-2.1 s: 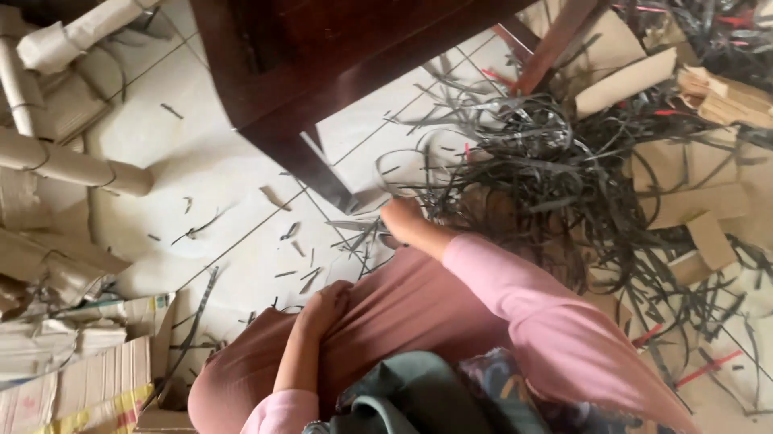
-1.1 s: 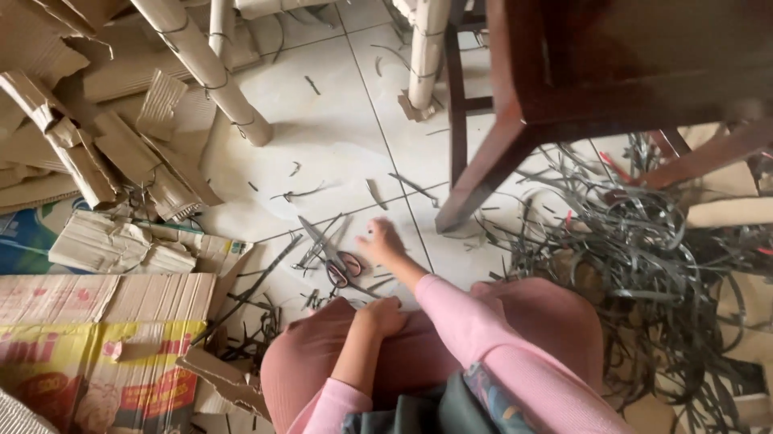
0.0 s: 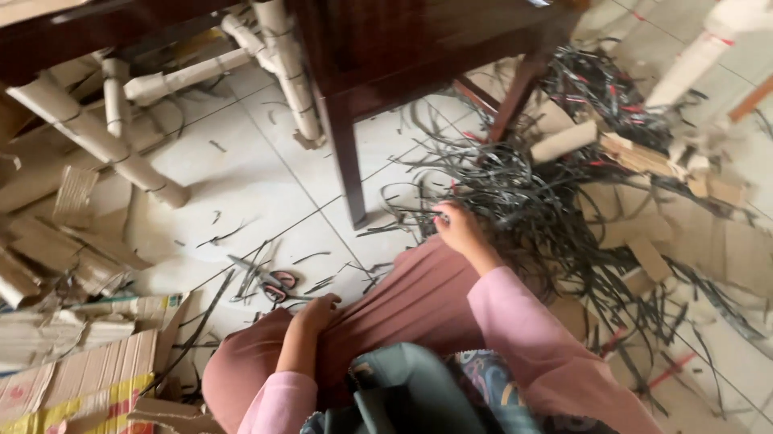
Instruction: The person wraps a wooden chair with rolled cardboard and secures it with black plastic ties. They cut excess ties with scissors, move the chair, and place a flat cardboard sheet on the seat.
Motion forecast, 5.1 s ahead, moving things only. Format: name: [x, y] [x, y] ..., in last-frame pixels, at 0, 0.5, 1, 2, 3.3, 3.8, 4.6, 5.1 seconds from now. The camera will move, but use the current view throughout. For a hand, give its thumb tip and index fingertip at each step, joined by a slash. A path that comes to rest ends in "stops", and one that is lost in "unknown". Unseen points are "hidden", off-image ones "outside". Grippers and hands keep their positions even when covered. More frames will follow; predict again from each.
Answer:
scissors with red and black handles: [263, 278] [263, 278] [263, 278] [263, 278] [257, 226] [291, 197] outside outside
cardboard-wrapped wooden chair: [151, 48] [151, 48] [151, 48] [151, 48] [151, 48] [151, 48] outside outside
left hand: [342, 308]/[340, 298] [307, 311]/[312, 321] [304, 305]/[300, 298] [231, 432]/[231, 418] unknown
right hand: [436, 218]/[432, 207] [494, 353]/[487, 312] [497, 345]/[491, 321] [446, 259]/[438, 252] [274, 235]/[280, 223] [295, 208]/[304, 202] outside outside

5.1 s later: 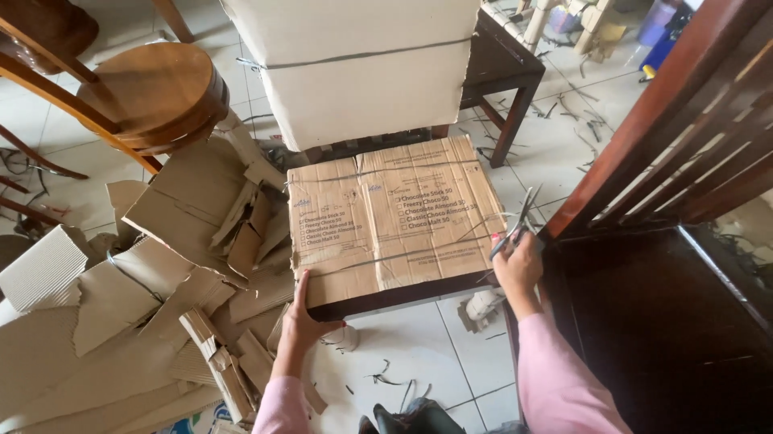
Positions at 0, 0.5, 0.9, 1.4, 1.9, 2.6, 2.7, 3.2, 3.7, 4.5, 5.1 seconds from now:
scissors with red and black handles: [519, 224] [511, 235] [476, 211] [475, 203] [490, 187] [460, 189] [449, 190] [471, 185] [460, 192] [450, 157] [417, 150]
cardboard-wrapped wooden chair: [393, 217] [380, 237] [352, 228] [357, 213] [365, 208] [351, 184] [345, 183] [352, 189] [351, 196] [337, 180] [310, 162]
left hand: [346, 326]/[305, 269] [345, 357]/[303, 305] [316, 351]/[268, 301] [300, 329]/[266, 273] [328, 328]/[285, 278] [282, 286]/[254, 232] [280, 284]/[252, 226] [301, 293]/[266, 240] [296, 299]/[261, 248] [301, 292]/[258, 244] [254, 268]/[225, 213]
right hand: [492, 237]/[517, 235] [494, 245]/[510, 243] [462, 225]/[475, 224] [461, 222]/[476, 224] [473, 201]/[488, 202] [447, 203]/[460, 206] [432, 208]/[453, 207] [449, 200]/[467, 202] [445, 206]/[458, 210] [437, 173]/[451, 176] [405, 173]/[422, 174]

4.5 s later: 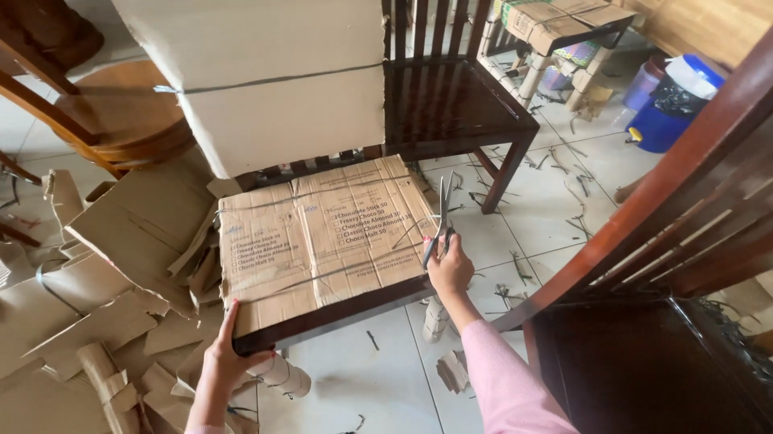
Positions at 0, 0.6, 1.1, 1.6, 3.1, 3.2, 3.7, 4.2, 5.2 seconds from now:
scissors with red and black handles: [442, 225] [410, 216] [406, 226] [401, 231] [394, 217] [399, 215] [409, 216] [464, 390] outside
cardboard-wrapped wooden chair: [324, 241] [304, 221] [297, 221] [297, 220] [302, 210] [305, 214] stops
left hand: [273, 357]/[234, 300] [226, 325]/[204, 263] [216, 326]/[197, 264] [214, 325]/[198, 263] [232, 305]/[207, 253] [239, 308]/[211, 257] [248, 324]/[215, 272] outside outside
right hand: [428, 239]/[442, 243] [395, 238]/[413, 240] [390, 245]/[409, 249] [388, 251]/[405, 254] [384, 235]/[402, 233] [390, 235]/[406, 232] [400, 235]/[416, 233] [441, 395]/[448, 377] outside

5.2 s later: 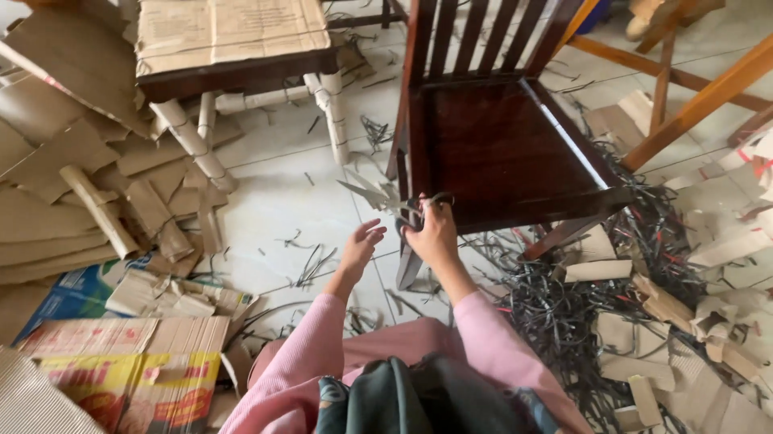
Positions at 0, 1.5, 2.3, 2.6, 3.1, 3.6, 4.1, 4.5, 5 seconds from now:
scissors with red and black handles: [396, 207] [637, 217] [460, 165] [422, 171] [406, 191] [336, 193] [352, 182] [348, 185] [323, 195]
dark wooden slat-back chair: [501, 145] [465, 189] [318, 181] [280, 180] [267, 184] [268, 191] stops
left hand: [377, 233]/[379, 220] [368, 228]/[373, 227] [222, 232]/[222, 237] [180, 235]/[187, 234] [153, 237]/[152, 239] [160, 260]/[162, 254] [236, 247]/[222, 230] [235, 249]/[225, 231] [235, 277]/[233, 257]
right hand: [406, 229]/[419, 203] [578, 254]/[586, 219] [442, 180]/[452, 186] [408, 188]/[418, 195] [385, 202]/[400, 207] [359, 213]/[369, 213] [374, 195]/[381, 183] [376, 202]/[376, 188] [308, 294]/[296, 266]

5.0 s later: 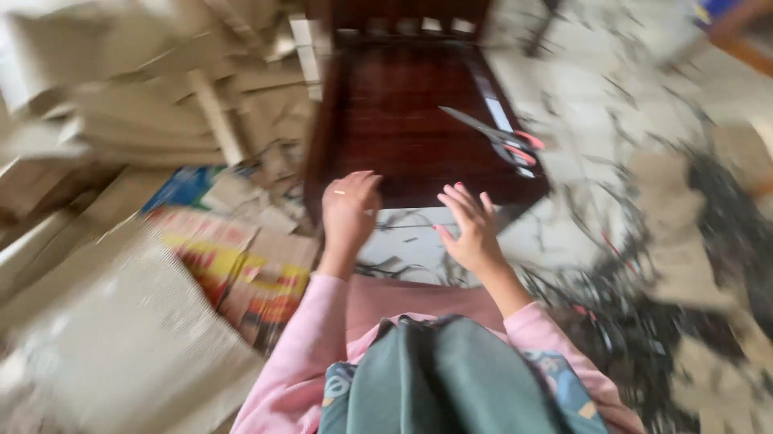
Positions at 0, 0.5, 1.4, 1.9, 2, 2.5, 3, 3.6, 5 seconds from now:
wide corrugated cardboard sheet: [133, 338] [133, 338] [133, 330] [232, 297] [242, 293] [338, 93] [383, 149] [355, 133] [320, 71]
long curved corrugated cardboard strip: [150, 146] [150, 146] [150, 146] [150, 146] [150, 146] [150, 146] [150, 146] [150, 146] [149, 178]
left hand: [373, 196]/[379, 176] [260, 325]/[238, 310] [214, 330]/[190, 307] [320, 306]/[278, 292] [322, 304]/[281, 287] [318, 306]/[280, 287] [355, 284]/[343, 259] [265, 320]/[245, 322] [211, 209]/[215, 214]
right hand: [439, 228]/[440, 197] [322, 222]/[293, 188] [313, 219]/[293, 192] [254, 277]/[260, 280] [243, 258]/[239, 256] [437, 16]/outside [381, 160]/[378, 117] [308, 199]/[294, 163] [375, 164]/[360, 158]

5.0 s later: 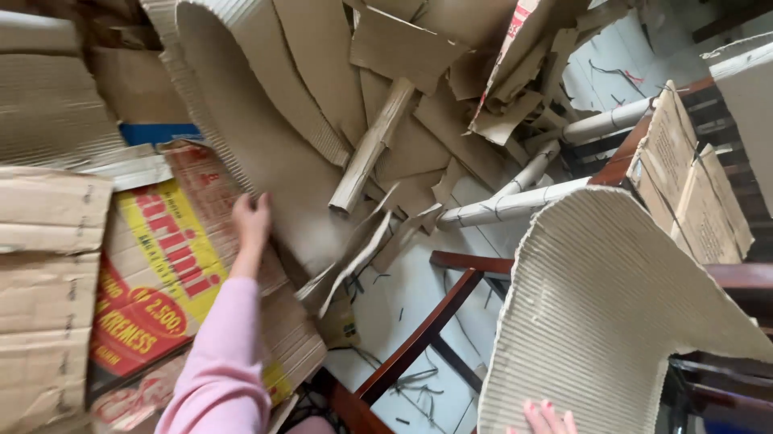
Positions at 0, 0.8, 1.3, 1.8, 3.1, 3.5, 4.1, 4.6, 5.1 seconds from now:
wide corrugated cardboard sheet: [598, 319] outside outside outside outside outside outside outside outside
yellow and red printed flattened carton: [181, 283] [181, 283] [226, 283] [199, 226] [43, 184] outside [95, 373] [119, 342] [105, 339]
brown flattened carton with black and green print: [48, 295] [48, 295] outside outside outside hidden hidden hidden hidden
left hand: [264, 193]/[262, 200] [106, 388]/[26, 406] [157, 317]/[135, 305] [87, 258]/[86, 253] outside unknown
right hand: [511, 425]/[511, 418] outside/[518, 423] outside/[515, 414] outside/[514, 415] outside/[520, 428] outside/[523, 429] outside/[528, 422] outside/[526, 406] outside/[529, 413]

